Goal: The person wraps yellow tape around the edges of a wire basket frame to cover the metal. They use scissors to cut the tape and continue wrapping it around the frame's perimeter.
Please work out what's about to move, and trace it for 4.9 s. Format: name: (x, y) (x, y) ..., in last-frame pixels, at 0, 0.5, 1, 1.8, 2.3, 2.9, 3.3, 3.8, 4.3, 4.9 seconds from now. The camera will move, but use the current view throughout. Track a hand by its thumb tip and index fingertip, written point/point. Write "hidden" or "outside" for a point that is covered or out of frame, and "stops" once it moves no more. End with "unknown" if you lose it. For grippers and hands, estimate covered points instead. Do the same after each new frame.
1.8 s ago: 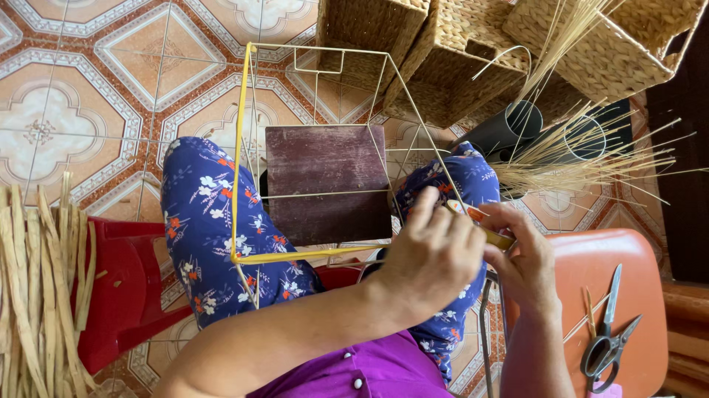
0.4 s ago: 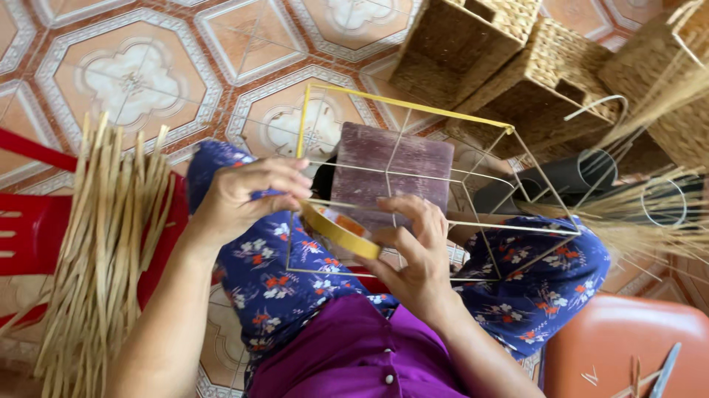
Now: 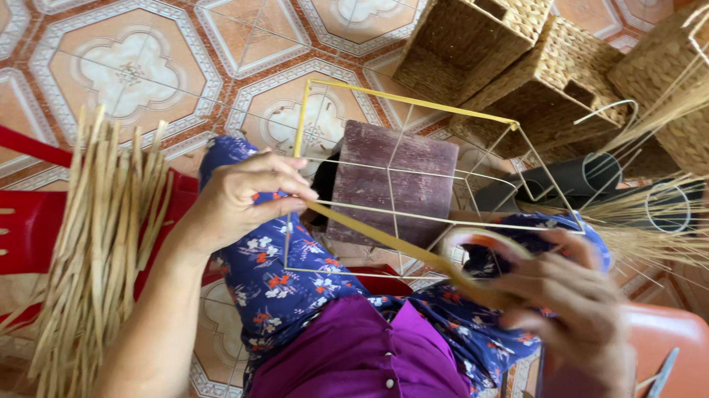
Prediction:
rectangular wire basket frame: (415, 186) (406, 190) (408, 191) (408, 186) (401, 187) (398, 189) (395, 181) (406, 181) (390, 181) (454, 249)
roll of yellow tape: (487, 268) (596, 282) (602, 239) (567, 229) (563, 227) (568, 227) (559, 221) (561, 218) (562, 218) (552, 352)
left hand: (301, 209)/(307, 196) (275, 198)/(277, 192) (273, 192)/(273, 192) (340, 209)/(336, 205) (443, 225)/(421, 229) (553, 239)/(533, 236) (525, 235)/(497, 231) (328, 202)/(317, 195) (573, 244)/(568, 240) (531, 377)/(492, 349)
right hand: (505, 323)/(506, 284) (593, 297)/(605, 279) (577, 247)/(603, 241) (571, 228)/(582, 231) (569, 226)/(576, 231) (572, 229)/(578, 236) (569, 227)/(573, 239) (572, 224)/(569, 238) (572, 237)/(574, 248) (568, 371)/(585, 346)

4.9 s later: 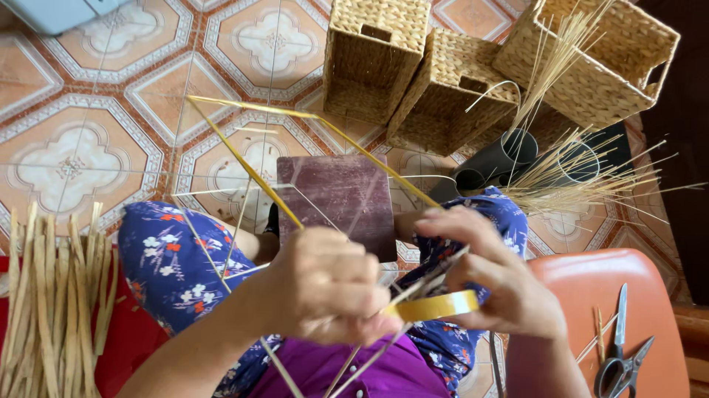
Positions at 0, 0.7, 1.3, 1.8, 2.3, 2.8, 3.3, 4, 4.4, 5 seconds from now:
rectangular wire basket frame: (327, 238) (327, 235) (338, 234) (342, 237) (342, 229) (343, 232) (345, 218) (349, 203) (348, 203) (358, 206)
roll of yellow tape: (432, 301) (313, 349) (535, 319) (509, 275) (470, 272) (473, 268) (467, 280) (355, 220) (367, 232) (455, 271)
left hand: (401, 322)/(369, 309) (264, 330)/(264, 304) (253, 316)/(246, 305) (233, 302)/(235, 304) (321, 306)/(314, 291) (399, 300)/(374, 295) (464, 291)/(457, 275) (302, 240)/(324, 241) (314, 247)/(314, 244) (328, 281)/(314, 282)
right hand: (439, 310)/(461, 288) (333, 384)/(348, 352) (544, 377)/(554, 336) (496, 308)/(514, 287) (448, 289)/(446, 269) (454, 287)/(448, 269) (458, 304)/(463, 287) (371, 254)/(350, 231) (383, 258)/(380, 230) (476, 321)/(470, 255)

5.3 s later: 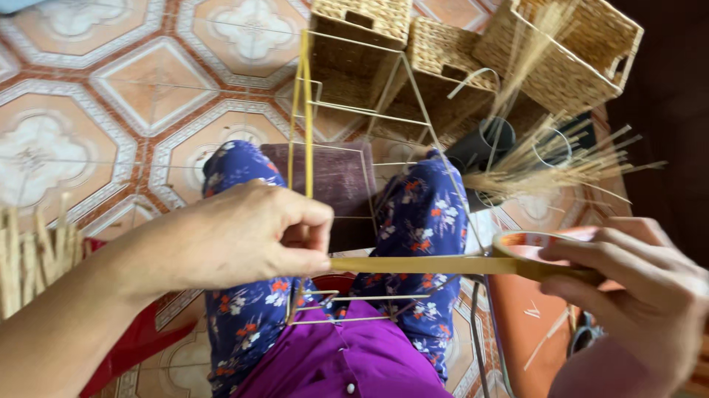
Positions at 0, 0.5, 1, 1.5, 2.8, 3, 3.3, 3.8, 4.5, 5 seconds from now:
rectangular wire basket frame: (371, 182) (372, 187) (370, 188) (370, 185) (334, 205) (327, 201) (330, 196) (335, 197) (343, 197) (347, 194)
roll of yellow tape: (551, 255) (482, 220) (467, 215) (424, 214) (299, 248) (305, 235) (298, 230) (477, 233) (493, 234) (476, 236)
left hand: (332, 268)/(307, 264) (318, 242)/(303, 232) (381, 250)/(347, 242) (455, 244)/(454, 231) (246, 248)/(260, 256) (260, 251)/(247, 248) (281, 256)/(261, 251) (259, 257)/(254, 250) (247, 269)/(247, 250) (332, 248)/(331, 235)
right hand: (537, 285)/(544, 239) (473, 243)/(476, 217) (445, 233)/(454, 220) (463, 233)/(470, 214) (319, 268)/(305, 246) (318, 256)/(318, 230) (299, 249)/(293, 210) (496, 263)/(473, 217) (485, 251)/(488, 225) (444, 253)/(445, 230)

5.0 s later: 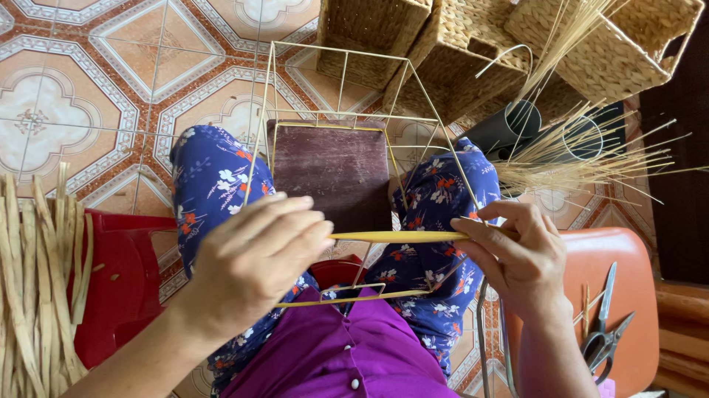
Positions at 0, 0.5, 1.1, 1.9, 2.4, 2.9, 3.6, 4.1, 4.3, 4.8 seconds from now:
roll of yellow tape: (493, 230) (464, 221) (495, 238) (295, 188) (281, 225) (567, 186) (529, 159) (515, 157) stops
left hand: (334, 238)/(334, 224) (386, 234)/(364, 231) (465, 265)/(460, 256) (244, 193)/(244, 175) (233, 208)/(231, 191) (212, 199)/(207, 188) (190, 205)/(196, 199) (253, 195)/(256, 185) (331, 183)/(325, 186) (357, 182)/(338, 176)
right hand: (455, 245)/(459, 221) (454, 240)/(461, 203) (471, 214)/(473, 184) (334, 187)/(332, 174) (307, 283)/(312, 235) (553, 198)/(569, 179) (517, 169)/(527, 158) (454, 173)/(449, 157) (387, 181)/(380, 160) (433, 181)/(432, 161)

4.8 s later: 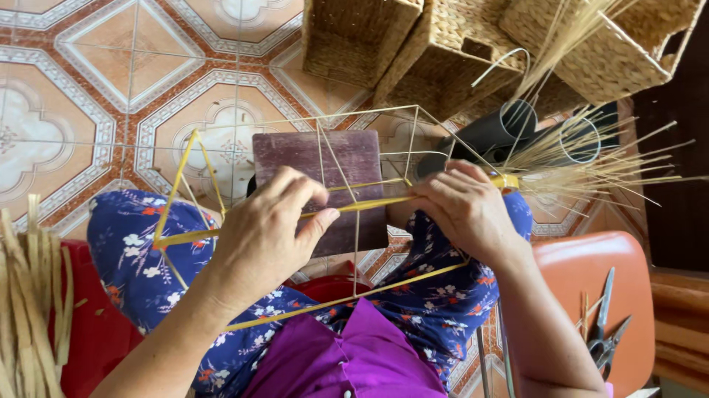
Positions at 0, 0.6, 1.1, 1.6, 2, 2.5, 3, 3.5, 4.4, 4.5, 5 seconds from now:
rectangular wire basket frame: (332, 212) (323, 209) (362, 296) (383, 264) (325, 244) (335, 236) (343, 236) (332, 237) (325, 209) (328, 206) (325, 272)
roll of yellow tape: (501, 184) (506, 180) (615, 350) (420, 378) (291, 388) (547, 324) (547, 269) (450, 310) (440, 321) (439, 322) (434, 327)
left hand: (335, 215)/(315, 208) (497, 179)/(492, 176) outside/(541, 374) (357, 390)/(348, 348) (250, 330)/(249, 308) (241, 321)/(236, 313) (225, 314)/(224, 311) (293, 321)/(280, 312) (468, 279)/(468, 269) (471, 280)/(469, 265) outside
right hand: (416, 205)/(414, 185) (495, 182)/(494, 169) (539, 281)/(539, 281) (424, 331)/(450, 322) (325, 395)/(345, 362) (549, 370)/(558, 342) (523, 286)/(543, 271) (452, 295)/(451, 271) (466, 270)/(464, 232) (464, 280)/(455, 242) (433, 297)/(445, 279)

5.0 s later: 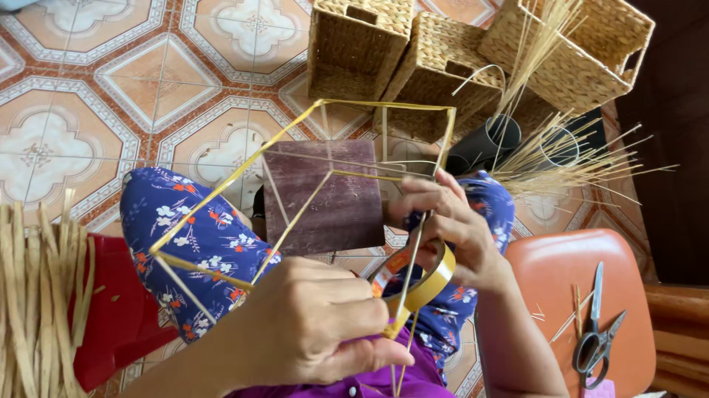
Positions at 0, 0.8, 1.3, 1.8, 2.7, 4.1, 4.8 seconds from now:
rectangular wire basket frame: (321, 227) (319, 197) (319, 184) (340, 190) (337, 191) (331, 175) (353, 199)
roll of yellow tape: (414, 277) (268, 218) (446, 215) (523, 182) (494, 186) (506, 179) (491, 182)
black-handled scissors: (593, 334) (593, 334) (593, 334) (593, 334) (593, 334) (593, 334) (607, 340)
left hand: (400, 358)/(352, 331) (219, 211)/(218, 197) (216, 212)/(210, 203) (186, 224)/(192, 221) (213, 221)/(218, 213) (474, 177)/(476, 156) (481, 156)/(472, 143)
right hand: (417, 259)/(428, 247) (293, 236)/(304, 216) (473, 255)/(471, 225) (510, 199)/(520, 187) (423, 203)/(414, 182) (644, 299)/(646, 292) (588, 364)/(617, 362)

